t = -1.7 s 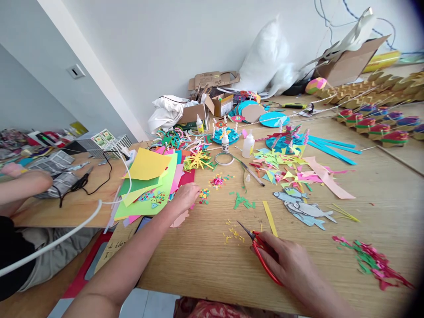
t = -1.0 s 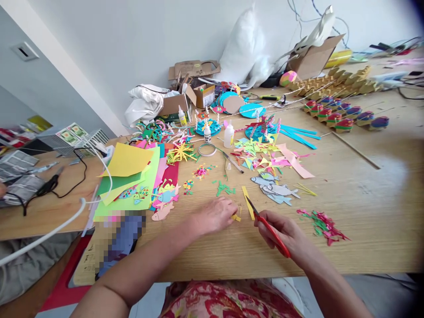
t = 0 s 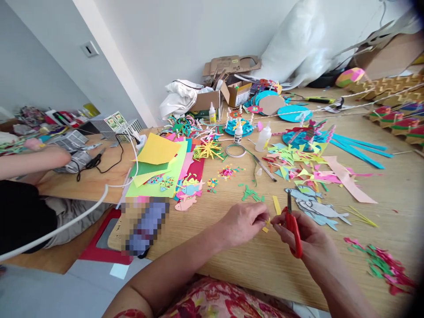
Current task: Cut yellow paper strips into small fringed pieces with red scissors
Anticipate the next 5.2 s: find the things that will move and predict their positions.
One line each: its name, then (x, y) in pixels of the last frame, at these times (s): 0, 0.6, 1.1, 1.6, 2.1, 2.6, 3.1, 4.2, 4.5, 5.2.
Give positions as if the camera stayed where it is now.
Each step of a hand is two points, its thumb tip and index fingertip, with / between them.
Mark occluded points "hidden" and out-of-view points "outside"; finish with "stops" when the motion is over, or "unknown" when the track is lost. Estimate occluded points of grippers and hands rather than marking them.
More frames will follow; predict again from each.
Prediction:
red scissors: (293, 228) (284, 223) (279, 221) (279, 227) (266, 240) (265, 240) (265, 242) stops
small yellow paper piece: (268, 221) (265, 220) (262, 219) (256, 213) (253, 202) (251, 204) (248, 204) (243, 204) (243, 205) (241, 208)
left hand: (262, 222)/(266, 225) (263, 222)/(265, 221) (258, 218)/(262, 225) (256, 214)/(254, 219) (254, 205)/(251, 213) (252, 207)/(250, 214) (249, 209)/(245, 215) (243, 208)/(239, 212) (243, 209)/(240, 213) (240, 212)/(237, 217)
right hand: (271, 227)/(276, 222) (264, 223)/(270, 219) (262, 216)/(269, 218) (265, 218)/(269, 223) (258, 229)/(262, 239) (258, 230)/(261, 239) (258, 232)/(259, 238) (256, 233)/(259, 242) (254, 230)/(258, 241) (255, 234)/(264, 246)

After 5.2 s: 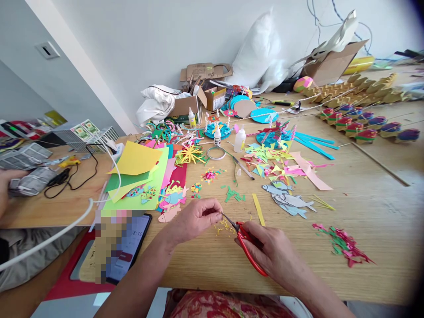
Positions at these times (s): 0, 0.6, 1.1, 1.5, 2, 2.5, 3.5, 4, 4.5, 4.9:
red scissors: (246, 244) (246, 244) (246, 245) (247, 246) (247, 247) (246, 248) (246, 250) (242, 227) (236, 221) (239, 220)
small yellow paper piece: (222, 212) (223, 210) (224, 215) (224, 215) (223, 216) (223, 218) (221, 217) (224, 221) (224, 221) (225, 217)
right hand: (238, 235)/(247, 246) (239, 235)/(246, 246) (239, 236)/(246, 246) (239, 237)/(248, 248) (240, 240)/(249, 251) (239, 240)/(245, 249) (239, 242)/(245, 252) (229, 228)/(231, 225) (226, 221)/(229, 221) (227, 218)/(233, 219)

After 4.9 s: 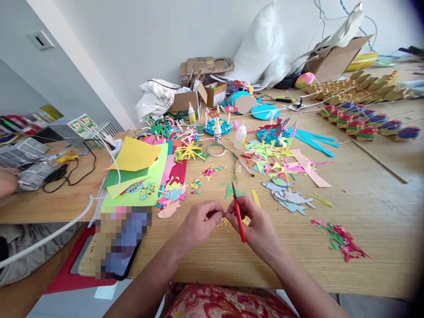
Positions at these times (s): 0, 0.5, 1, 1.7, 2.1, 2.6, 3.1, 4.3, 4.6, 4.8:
red scissors: (238, 216) (240, 237) (241, 239) (240, 238) (242, 239) (232, 217) (239, 215) (242, 240) stops
small yellow paper piece: (225, 213) (218, 206) (220, 210) (218, 207) (218, 210) (222, 216) (225, 213) (220, 212) stops
left hand: (222, 214)/(222, 222) (219, 209)/(218, 215) (220, 213)/(219, 219) (217, 211)/(216, 212) (218, 213)/(216, 216) (218, 218)/(223, 224) (224, 215)/(226, 223) (219, 214)/(217, 219) (217, 217)/(214, 222) (217, 218)/(214, 223)
right hand: (227, 214)/(233, 215) (232, 228)/(239, 238) (234, 231)/(238, 240) (234, 232)/(240, 243) (235, 231)/(240, 240) (226, 216)/(227, 217) (228, 213)/(232, 213) (233, 232)/(243, 244) (234, 234)/(245, 246) (234, 236)/(246, 248)

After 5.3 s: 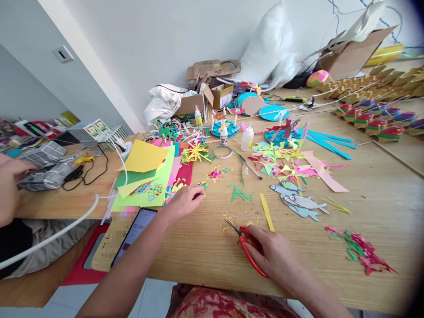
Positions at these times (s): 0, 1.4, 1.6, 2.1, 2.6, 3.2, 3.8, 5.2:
red scissors: (248, 246) (280, 239) (279, 235) (276, 234) (271, 226) (269, 222) (268, 223) (249, 217)
small yellow paper piece: hidden (250, 224) (250, 224) (253, 223) (256, 217) (256, 216) (257, 217) (234, 215)
left hand: (204, 197)/(204, 203) (242, 224)/(243, 226) (251, 225)/(251, 226) (251, 226)/(250, 226) (253, 224)/(251, 224) (251, 220)/(252, 222) (165, 224)/(170, 226) (235, 218)/(231, 214)
right hand: (244, 239)/(248, 247) (273, 229)/(271, 233) (272, 225)/(271, 229) (270, 224)/(269, 230) (264, 217)/(264, 221) (261, 215)/(261, 218) (258, 215)/(259, 219) (238, 217)/(239, 215)

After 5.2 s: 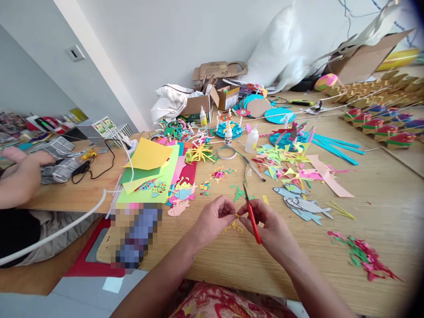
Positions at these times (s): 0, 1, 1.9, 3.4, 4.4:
red scissors: (252, 217) (254, 217) (254, 240) (254, 246) (253, 249)
small yellow paper piece: (237, 215) (240, 216) (231, 208) (229, 214) (229, 215)
left hand: (238, 217)/(234, 213) (238, 218)/(240, 225) (231, 208)/(230, 216) (230, 217)/(228, 223) (228, 217)/(226, 221)
right hand: (241, 216)/(242, 215) (244, 216)/(246, 215) (246, 231)/(251, 242) (247, 237)/(252, 249) (244, 239)/(250, 250)

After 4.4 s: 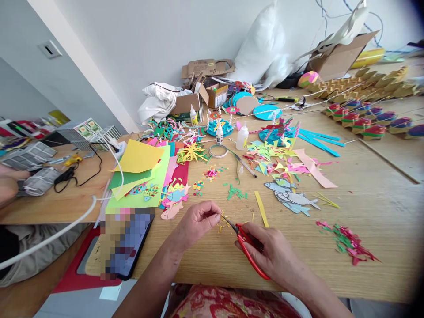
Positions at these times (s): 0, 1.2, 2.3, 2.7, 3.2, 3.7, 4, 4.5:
red scissors: (247, 246) (251, 245) (245, 219) (245, 219) (243, 241) (243, 241) (246, 243) (246, 244)
left hand: (221, 217)/(220, 221) (215, 219)/(218, 222) (226, 219)/(227, 222) (228, 218)/(228, 224) (223, 212)/(221, 217) (224, 212)/(224, 218) (224, 216)/(223, 220) (223, 219)/(221, 223)
right hand: (239, 237)/(245, 248) (236, 238)/(244, 245) (232, 218)/(235, 216) (232, 217)/(237, 216) (236, 233)/(242, 242) (235, 232)/(240, 242) (238, 235)/(245, 245) (239, 236)/(245, 245)

